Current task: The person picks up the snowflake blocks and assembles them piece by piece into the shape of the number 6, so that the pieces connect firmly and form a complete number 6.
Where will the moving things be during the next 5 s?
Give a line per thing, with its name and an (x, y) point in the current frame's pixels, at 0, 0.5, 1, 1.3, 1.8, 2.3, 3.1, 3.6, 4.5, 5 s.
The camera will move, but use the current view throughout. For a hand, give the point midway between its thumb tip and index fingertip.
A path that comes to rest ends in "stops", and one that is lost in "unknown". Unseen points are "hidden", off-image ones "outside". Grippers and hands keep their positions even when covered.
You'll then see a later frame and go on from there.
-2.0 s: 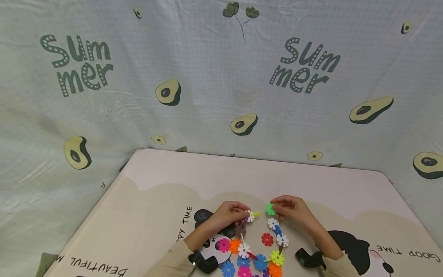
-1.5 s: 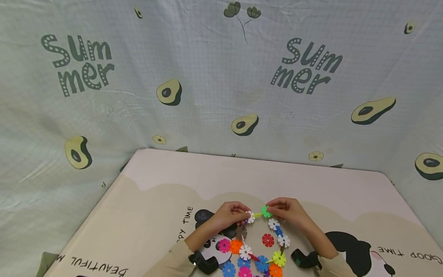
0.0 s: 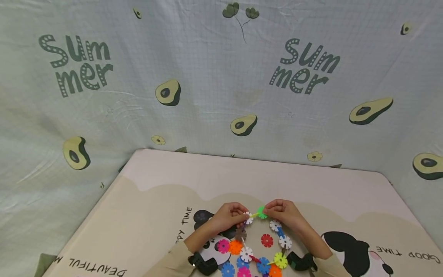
green snowflake block: (262, 212) (260, 212) (259, 213) (257, 214) (254, 218) stops
red snowflake block: (267, 240) (267, 240) (267, 240) (266, 238) (264, 225) (263, 220) stops
right hand: (261, 210) (259, 211) (262, 237) (263, 236) (261, 223) (262, 220) (258, 220) (262, 217) (265, 222) (264, 221)

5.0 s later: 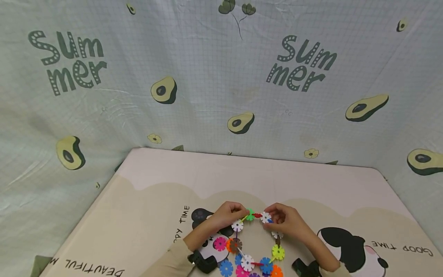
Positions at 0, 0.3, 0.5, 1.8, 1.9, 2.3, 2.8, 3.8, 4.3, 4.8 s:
ring of multicolored snowflake blocks: (258, 241) (258, 241) (257, 241) (264, 222) (264, 221) (258, 214) (259, 214) (258, 216) (260, 217) (260, 220)
green snowflake block: (250, 215) (250, 215) (249, 216) (261, 200) (260, 199) (257, 194) (259, 193) (263, 197) (265, 197) (269, 203)
red snowflake block: (258, 215) (257, 216) (256, 216) (269, 203) (268, 202) (264, 197) (266, 197) (270, 201) (272, 201) (275, 209)
orange snowflake block: (276, 272) (276, 272) (276, 272) (276, 272) (276, 272) (276, 272) (275, 269) (274, 258) (277, 227) (273, 203)
left hand: (246, 215) (245, 215) (245, 215) (243, 208) (242, 206) (238, 199) (241, 200) (241, 202) (240, 209) (241, 205)
right hand: (261, 218) (261, 219) (260, 220) (272, 206) (275, 207) (277, 215) (271, 258) (272, 256) (275, 227) (271, 203)

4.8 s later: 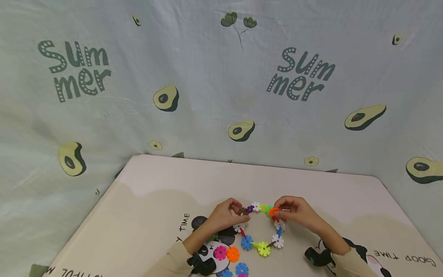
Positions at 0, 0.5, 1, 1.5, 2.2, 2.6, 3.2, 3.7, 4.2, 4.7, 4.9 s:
ring of multicolored snowflake blocks: (261, 229) (259, 228) (259, 231) (258, 233) (258, 236) (257, 236) stops
green snowflake block: (270, 211) (270, 213) (272, 219) (273, 222) (275, 225) (274, 226) stops
red snowflake block: (276, 218) (275, 220) (276, 226) (276, 230) (277, 233) (276, 234) stops
orange snowflake block: (274, 212) (269, 202) (260, 198) (255, 203) (253, 208) stops
right hand: (272, 212) (266, 202) (258, 199) (252, 203) (250, 207) stops

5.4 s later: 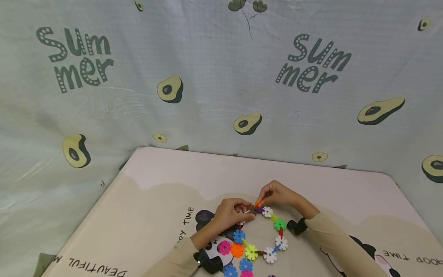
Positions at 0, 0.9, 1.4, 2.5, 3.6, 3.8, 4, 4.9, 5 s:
ring of multicolored snowflake blocks: (260, 233) (260, 233) (260, 232) (261, 234) (262, 227) stops
green snowflake block: (280, 225) (279, 226) (280, 225) (279, 227) (277, 217) stops
red snowflake block: (281, 232) (280, 234) (280, 234) (281, 235) (280, 226) stops
right hand: (256, 205) (256, 203) (257, 204) (256, 203) (245, 234) (238, 240) (232, 248) (231, 254) (232, 255)

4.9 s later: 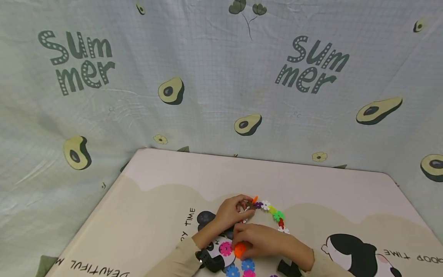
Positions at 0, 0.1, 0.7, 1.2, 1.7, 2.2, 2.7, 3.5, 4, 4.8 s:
orange snowflake block: (240, 250) (241, 250) (240, 250) (248, 234) (254, 219) (260, 209) (264, 200) stops
right hand: (234, 255) (234, 255) (234, 254) (243, 239) (250, 221) (256, 210) (261, 198) stops

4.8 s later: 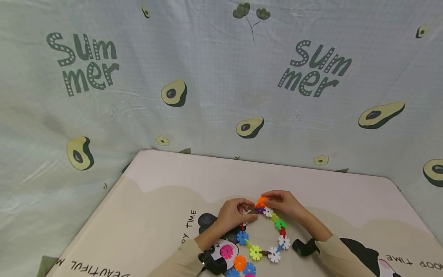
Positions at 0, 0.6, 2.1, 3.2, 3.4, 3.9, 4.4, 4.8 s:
right hand: (261, 199) (272, 207) outside outside outside outside outside (285, 243)

